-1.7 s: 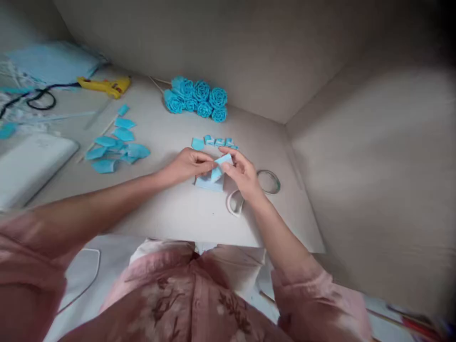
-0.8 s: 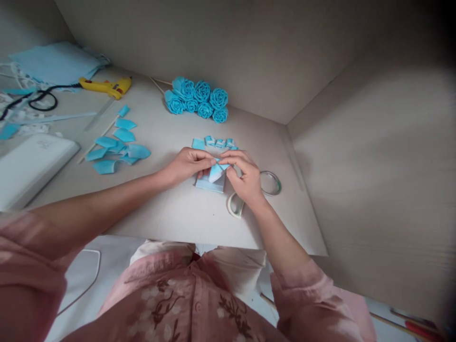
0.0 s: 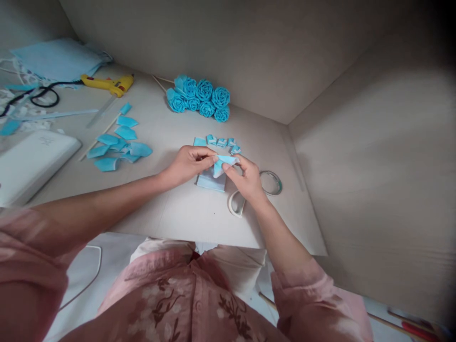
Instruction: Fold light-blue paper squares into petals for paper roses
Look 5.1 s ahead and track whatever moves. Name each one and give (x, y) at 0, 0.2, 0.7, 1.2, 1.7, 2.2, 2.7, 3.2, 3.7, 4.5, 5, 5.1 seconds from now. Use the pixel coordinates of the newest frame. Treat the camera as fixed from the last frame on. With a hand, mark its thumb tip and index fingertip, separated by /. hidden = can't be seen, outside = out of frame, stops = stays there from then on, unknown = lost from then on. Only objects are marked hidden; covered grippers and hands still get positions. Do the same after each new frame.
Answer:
light-blue paper square: (222, 164) (226, 161) (224, 161) (223, 166) (224, 161) (223, 162) (215, 152) (214, 152) (201, 163) (198, 166) stops
thin white tape roll: (271, 181) (271, 181) (271, 181) (271, 181) (271, 181) (271, 181) (271, 181) (271, 181) (261, 167) (223, 152) (226, 139) (222, 137)
white-handled scissors: (237, 201) (237, 201) (237, 201) (237, 201) (237, 201) (237, 201) (237, 201) (237, 201) (237, 201) (237, 201) (246, 191) (246, 192)
left hand: (220, 160)/(218, 163) (222, 161)/(215, 164) (220, 159)/(213, 168) (219, 163)/(215, 169) (220, 161)/(213, 169) (220, 162)/(211, 170) (211, 151)/(203, 159) (208, 151)/(203, 158) (206, 151)/(187, 159) (217, 154)/(212, 163) (222, 132)/(216, 148) (218, 127)/(215, 145)
right hand: (223, 164)/(227, 169) (227, 161)/(231, 168) (224, 163)/(227, 169) (223, 163)/(225, 170) (225, 160)/(226, 169) (229, 157)/(228, 165) (287, 139)/(277, 147) (271, 196)/(268, 192) (277, 171)/(270, 174) (259, 192)/(258, 186) (242, 202)/(251, 186) (248, 205)/(252, 188)

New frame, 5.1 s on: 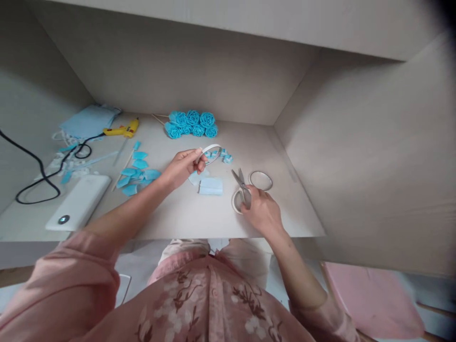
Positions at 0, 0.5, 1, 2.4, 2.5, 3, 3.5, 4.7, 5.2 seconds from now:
thin white tape roll: (210, 154) (204, 163) (208, 164) (214, 169) (213, 168) (210, 170) (213, 173) (212, 178) (205, 173)
white-handled scissors: (242, 192) (242, 193) (211, 187) (203, 197) (207, 193) (221, 194) (217, 189) (211, 212) (214, 201)
left hand: (203, 149)/(205, 161) (194, 151)/(210, 155) (197, 157)/(215, 156) (209, 170)/(211, 178) (205, 166)/(207, 176) (199, 160)/(215, 170) (207, 173)/(218, 183) (210, 178)/(215, 184) (202, 158)/(214, 170)
right hand: (246, 203)/(247, 188) (257, 205)/(241, 186) (231, 186)/(206, 192) (213, 209)/(193, 204) (219, 206)/(197, 203) (232, 197)/(214, 199) (226, 191)/(207, 195) (207, 219)/(199, 213) (224, 213)/(212, 203)

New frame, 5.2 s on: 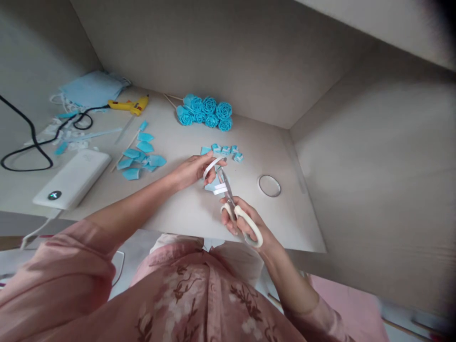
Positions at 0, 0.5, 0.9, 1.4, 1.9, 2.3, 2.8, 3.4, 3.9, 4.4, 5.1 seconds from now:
thin white tape roll: (214, 168) (216, 167) (219, 173) (224, 177) (226, 174) (222, 187) (219, 164) (223, 170) (230, 175) (231, 175) (217, 182)
white-handled scissors: (234, 208) (246, 206) (239, 204) (237, 200) (241, 205) (228, 214) (233, 208) (243, 207) (239, 201) (238, 202) (231, 217)
left hand: (216, 152)/(225, 167) (217, 165)/(229, 163) (219, 164)/(231, 172) (224, 172)/(234, 180) (217, 165)/(234, 180) (220, 185)/(217, 188) (215, 150)/(222, 163) (216, 159)/(226, 171) (223, 171)/(231, 180) (222, 172)/(230, 180) (218, 181)/(215, 188)
right hand: (235, 219)/(220, 203) (256, 202)/(229, 201) (245, 199)/(222, 201) (245, 193)/(224, 200) (247, 197)/(226, 204) (234, 210)/(212, 216) (232, 221)/(214, 206) (252, 203)/(229, 202) (244, 198)/(222, 198) (241, 195)/(223, 199) (237, 212)/(216, 217)

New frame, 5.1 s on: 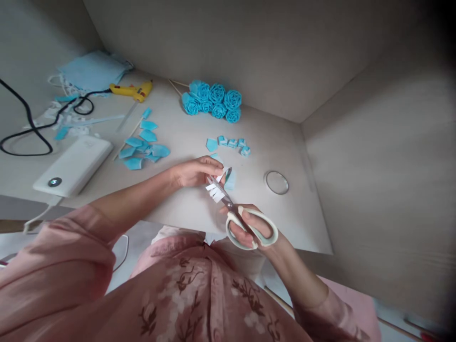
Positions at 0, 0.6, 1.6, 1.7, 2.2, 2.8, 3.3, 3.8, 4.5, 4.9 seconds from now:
thin white tape roll: (224, 177) (248, 161) (279, 181) stops
white-handled scissors: (238, 214) (305, 245) (285, 243) (278, 220) (255, 198) (249, 206) stops
left hand: (226, 175)/(221, 182) (244, 164)/(238, 174) (246, 142)/(250, 133) (228, 138)/(231, 130) (209, 157)/(208, 157) (216, 159)/(215, 153) (217, 163)/(221, 143) (216, 157)/(218, 142) (216, 157)/(220, 144) (214, 157)/(221, 144)
right hand: (244, 209)/(220, 213) (303, 253)/(284, 211) (286, 229)/(271, 211) (278, 208)/(265, 195) (260, 192)/(256, 188) (216, 146)/(215, 135) (227, 146)/(226, 141) (222, 153)/(218, 144) (226, 149)/(222, 150) (228, 148)/(225, 146)

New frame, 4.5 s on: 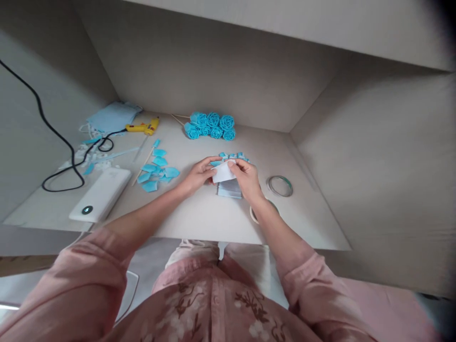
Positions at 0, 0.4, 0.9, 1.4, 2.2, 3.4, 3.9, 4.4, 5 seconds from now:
light-blue paper square: (224, 172) (224, 171) (222, 169) (222, 172) (221, 180) (222, 166) (222, 166) (217, 164) (215, 162)
left hand: (221, 171)/(222, 160) (219, 171)/(223, 160) (215, 166)/(217, 161) (214, 167)/(214, 169) (223, 176)/(217, 180) (219, 168)/(214, 177) (217, 162)/(217, 170) (217, 165)/(211, 171) (214, 163)/(213, 166)
right hand: (228, 163)/(225, 165) (230, 162)/(227, 161) (232, 164)/(229, 161) (239, 154)/(228, 156) (220, 169)/(216, 158) (216, 174)/(220, 153) (216, 177)/(216, 155) (216, 177)/(217, 155) (223, 175)/(213, 161)

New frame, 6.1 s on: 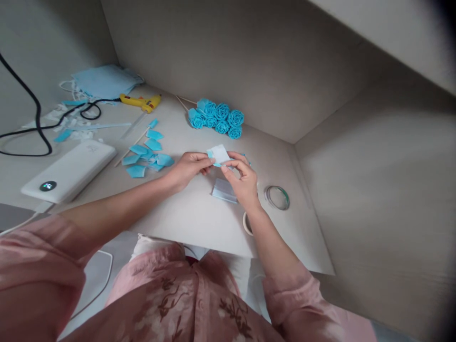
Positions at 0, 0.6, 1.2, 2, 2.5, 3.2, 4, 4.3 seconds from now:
light-blue paper square: (218, 156) (219, 158) (218, 157) (223, 160) (225, 165) (219, 171) (215, 173) (215, 171)
right hand: (222, 167)/(222, 167) (220, 172)/(215, 172) (224, 166)/(223, 167) (224, 165)/(230, 147) (221, 167)/(227, 146) (225, 164)/(225, 164) (226, 170)/(219, 170) (224, 168)/(219, 160)

